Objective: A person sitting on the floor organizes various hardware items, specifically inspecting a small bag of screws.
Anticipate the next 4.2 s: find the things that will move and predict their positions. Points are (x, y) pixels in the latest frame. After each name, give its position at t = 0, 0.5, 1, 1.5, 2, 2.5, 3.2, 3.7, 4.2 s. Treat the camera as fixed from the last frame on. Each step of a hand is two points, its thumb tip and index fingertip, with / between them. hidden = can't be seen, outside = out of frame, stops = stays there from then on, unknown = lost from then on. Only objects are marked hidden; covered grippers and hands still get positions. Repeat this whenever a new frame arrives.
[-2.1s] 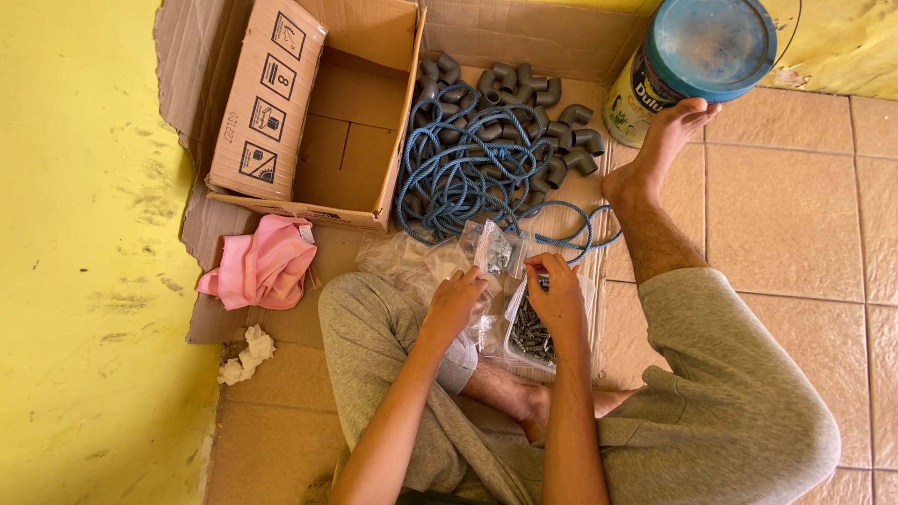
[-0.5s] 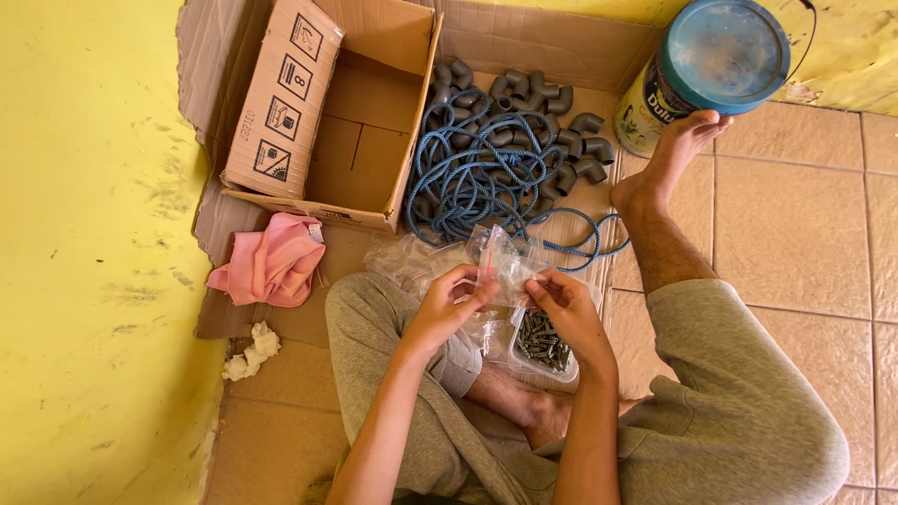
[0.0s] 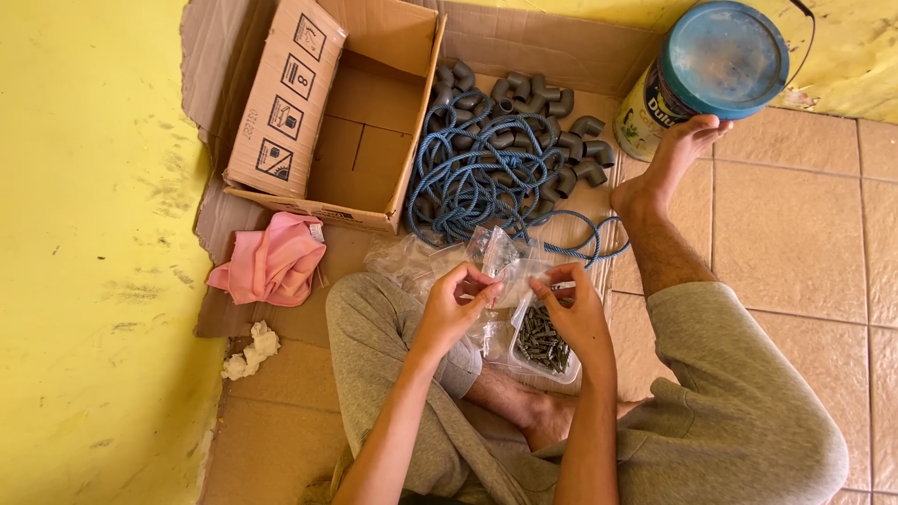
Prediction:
small clear zip bag: (516, 285) (502, 300) (502, 292) (501, 289) (505, 286) (502, 289) (499, 298) (497, 312) (487, 304)
left hand: (504, 288)/(494, 284) (506, 290)/(504, 291) (507, 297)/(498, 292) (511, 293)/(500, 294) (507, 300)/(505, 282) (500, 297)/(501, 282) (491, 300)/(504, 286) (504, 344)/(513, 305) (492, 307)/(497, 291)
right hand: (532, 280)/(546, 279) (501, 300)/(509, 303) (507, 297)/(498, 279) (508, 305)/(502, 267) (510, 292)/(507, 277) (508, 297)/(500, 279) (504, 307)/(495, 282) (504, 311)/(490, 287) (547, 303)/(538, 285)

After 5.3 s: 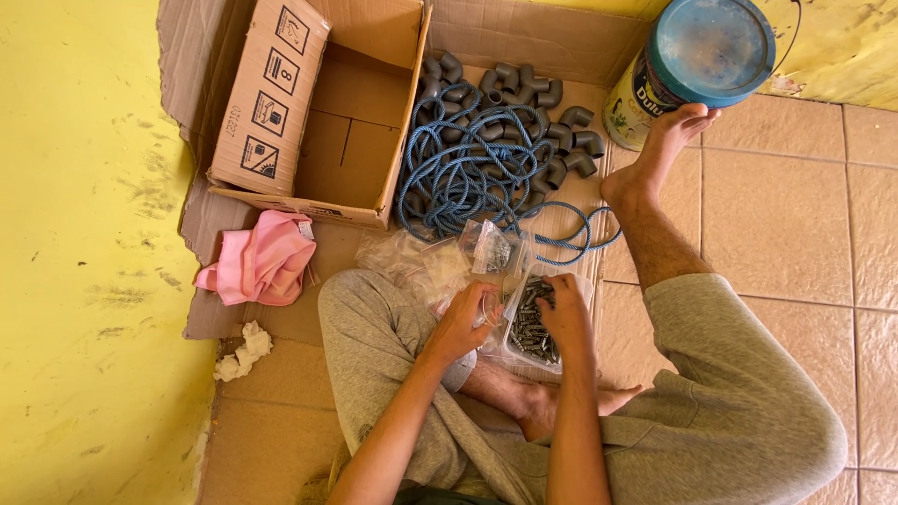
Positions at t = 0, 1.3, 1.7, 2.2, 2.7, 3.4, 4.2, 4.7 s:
dark metal screw: hidden (526, 285) (503, 299) stops
right hand: (538, 301)/(541, 284) (531, 286)/(527, 282) (509, 309)/(510, 299) (518, 322)/(524, 312) (515, 326)/(523, 307) (532, 319)/(530, 313) (538, 316)/(535, 307) (535, 312)/(536, 307)

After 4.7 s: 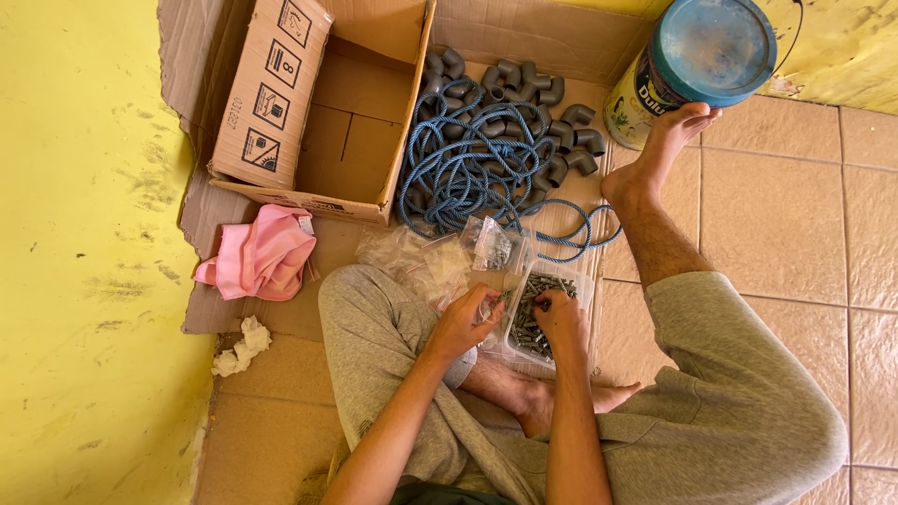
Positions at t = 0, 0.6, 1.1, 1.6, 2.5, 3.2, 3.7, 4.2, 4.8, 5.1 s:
small clear zip bag: (485, 310) (487, 310) (486, 310) (485, 309) (495, 326) (499, 331) (497, 335) stops
dark metal screw: (502, 295) (501, 297) (500, 297) (500, 297) (519, 309) (528, 315) (521, 317) (520, 321) stops
small silvery metal fastener: hidden hidden hidden (540, 305) (556, 320) (538, 317) (530, 321) stops
left hand: (501, 311)/(499, 298) (502, 310)/(499, 296) (499, 308)/(498, 296) (499, 307)/(499, 297) (523, 321)/(525, 304) (527, 332)/(533, 314) (524, 338)/(526, 320) (525, 342)/(526, 318) (524, 346)/(525, 319) (528, 351)/(531, 323)
right hand: (536, 312)/(537, 307) (534, 318)/(544, 316) (538, 315)/(545, 314) (540, 307)/(543, 305) (564, 343)/(564, 324) (539, 333)/(542, 306) (525, 333)/(527, 309) (525, 335)/(528, 322) (528, 336)/(529, 324) (514, 346)/(535, 303)

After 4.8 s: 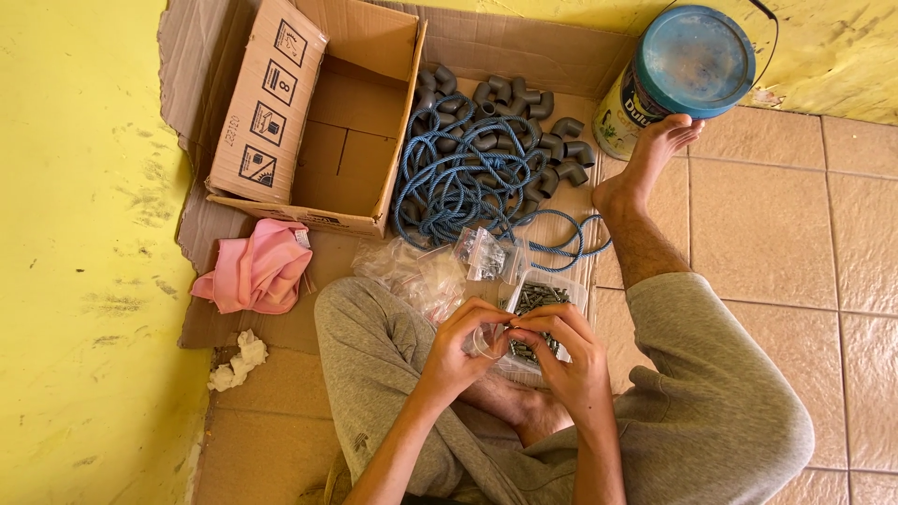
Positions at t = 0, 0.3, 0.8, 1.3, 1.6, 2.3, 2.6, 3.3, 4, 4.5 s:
small clear zip bag: (485, 339) (485, 342) (486, 343) (484, 341) (484, 340) (483, 338) (481, 335) (466, 332) (477, 333) (484, 335)
left hand: (513, 349)/(513, 322) (517, 354)/(519, 326) (514, 348)/(517, 326) (511, 343)/(511, 326) (511, 345)/(511, 322) (513, 337)/(512, 320) (509, 334)/(509, 313) (497, 331)/(499, 313) (510, 333)/(504, 321) (500, 345)/(514, 320)
right hand: (515, 338)/(516, 326) (502, 348)/(521, 306) (504, 339)/(527, 334) (514, 336)/(516, 328) (504, 337)/(517, 331) (512, 329)/(523, 325) (508, 331)/(517, 314) (532, 318)/(532, 318) (532, 322)/(531, 310) (527, 328)/(533, 304)

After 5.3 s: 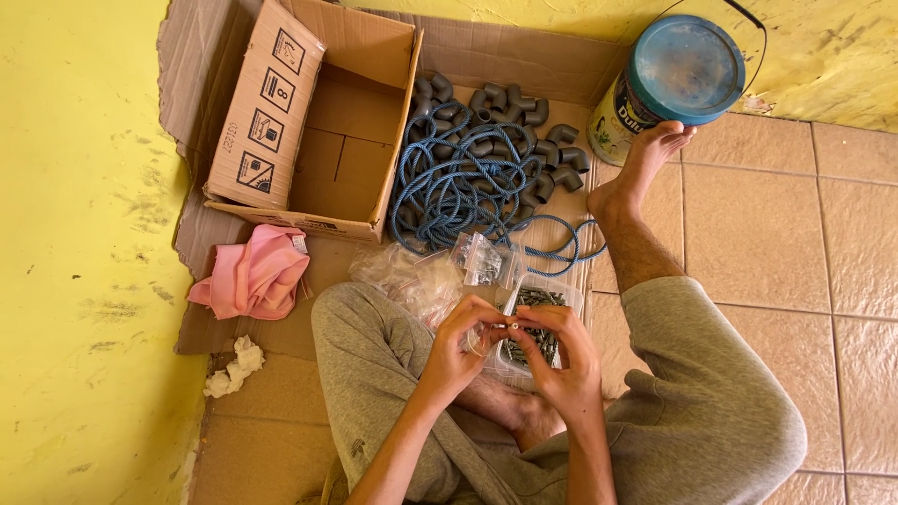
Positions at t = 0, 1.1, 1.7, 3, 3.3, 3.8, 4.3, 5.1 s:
dark metal screw: (502, 325) (504, 324) (507, 328) (511, 333) (509, 326) (521, 320) (522, 318) (517, 324)
small silvery metal fastener: (514, 325) (517, 324) (515, 331) hidden (518, 328) (534, 317) (535, 317) (523, 325)
left hand: (502, 339)/(509, 324) (501, 338)/(508, 325) (500, 339)/(510, 328) (510, 347)/(518, 335) (510, 335)/(510, 326) (520, 331)/(519, 323) (519, 330)/(516, 318) (522, 343)/(518, 327)
right hand: (511, 338)/(521, 314) (518, 336)/(515, 316) (510, 340)/(518, 334) (509, 346)/(522, 336) (515, 342)/(523, 324) (546, 311)/(551, 311) (547, 310)/(563, 301) (513, 328)/(517, 314)

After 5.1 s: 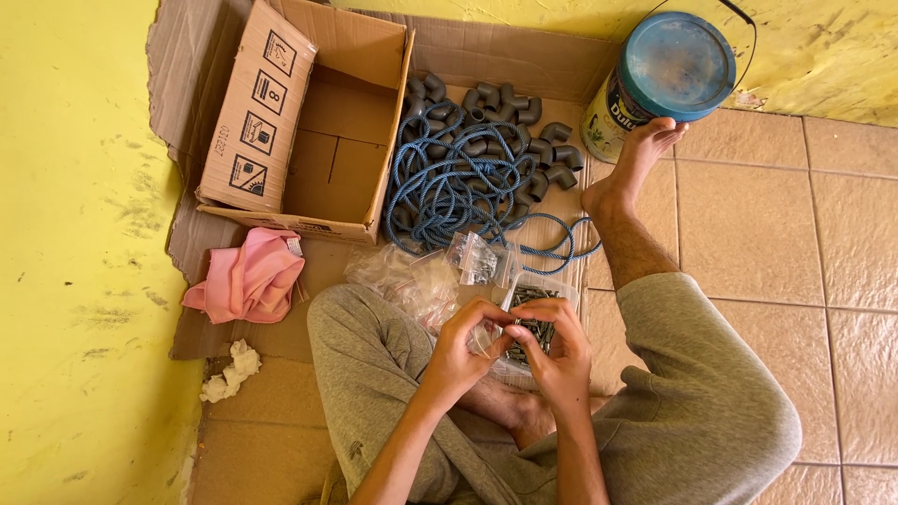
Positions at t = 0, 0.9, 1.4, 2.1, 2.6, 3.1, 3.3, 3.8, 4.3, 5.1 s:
small silvery metal fastener: (518, 321) (519, 322) (518, 316) (515, 322) (507, 322) (498, 322) (500, 323) (506, 324) hidden hidden
left hand: (518, 340)/(513, 323) (513, 333)/(508, 321) (512, 337)/(489, 283) (508, 334)/(488, 281) (506, 344)/(491, 283) (510, 336)/(488, 283) (513, 337)/(486, 281) (512, 338)/(481, 282) (500, 338)/(491, 280) (494, 350)/(478, 302)
right hand: (508, 324)/(512, 311) (512, 328)/(524, 305) (517, 326)/(527, 313) (511, 331)/(522, 307) (486, 341)/(488, 330) (502, 324)/(506, 305) (514, 325)/(519, 310) (506, 337)/(516, 320) (492, 340)/(484, 320) (516, 317)/(503, 309)

